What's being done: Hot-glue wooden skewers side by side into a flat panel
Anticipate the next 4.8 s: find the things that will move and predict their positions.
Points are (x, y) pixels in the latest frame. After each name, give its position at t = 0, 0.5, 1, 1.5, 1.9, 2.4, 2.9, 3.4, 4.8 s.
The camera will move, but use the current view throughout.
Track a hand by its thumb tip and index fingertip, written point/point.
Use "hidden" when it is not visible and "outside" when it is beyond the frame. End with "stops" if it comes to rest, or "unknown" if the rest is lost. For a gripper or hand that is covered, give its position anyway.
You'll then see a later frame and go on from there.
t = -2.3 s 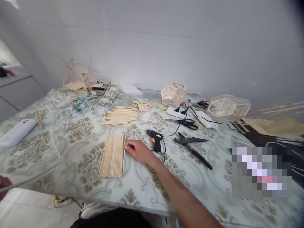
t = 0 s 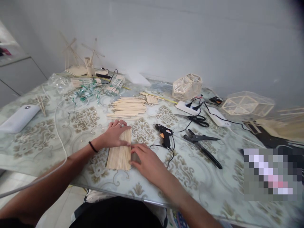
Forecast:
right hand: (131, 163)/(129, 156) (129, 171)/(128, 155) (130, 171)/(129, 158) (131, 169)/(129, 158) (132, 169)/(127, 159) (133, 168)/(131, 164) (133, 169)/(129, 166) (133, 169)/(127, 164) (132, 169)/(129, 163)

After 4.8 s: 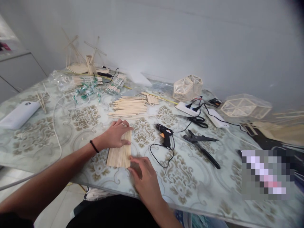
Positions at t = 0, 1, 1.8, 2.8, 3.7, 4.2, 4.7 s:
black hot glue gun: (166, 133) (166, 133) (166, 133) (176, 125) (154, 143) (144, 156) (144, 163)
left hand: (131, 144)/(134, 131) (130, 144)/(133, 130) (129, 144)/(128, 128) (128, 129)/(129, 126) (129, 119)/(124, 127) (126, 116)/(122, 125) (126, 115)/(122, 125)
right hand: (133, 168)/(130, 162) (132, 167)/(129, 161) (139, 164)/(135, 158) (170, 134)/(170, 135) (146, 152)/(145, 153) (136, 166)/(142, 168) (135, 175)/(145, 172)

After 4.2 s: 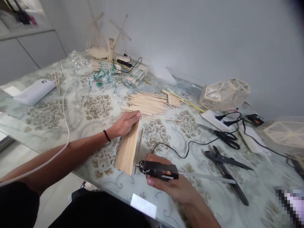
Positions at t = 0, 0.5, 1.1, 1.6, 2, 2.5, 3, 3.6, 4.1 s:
black hot glue gun: (159, 170) (156, 176) (156, 175) (156, 175) (157, 173) (158, 171) (158, 171) (159, 169) (159, 167)
left hand: (142, 113)/(135, 123) (143, 113)/(135, 123) (144, 113)/(135, 123) (144, 114)/(135, 123) (144, 114)/(135, 124) (145, 115)/(136, 124) (146, 115)/(137, 125) (147, 117)/(137, 126) (147, 118)/(138, 127)
right hand: (146, 180)/(152, 182) (142, 188)/(154, 186) (141, 188)/(156, 186) (141, 186)/(158, 186) (141, 183)/(153, 188) (143, 180)/(150, 184) (144, 178)/(146, 179) (146, 176)/(146, 164) (143, 173)/(158, 175)

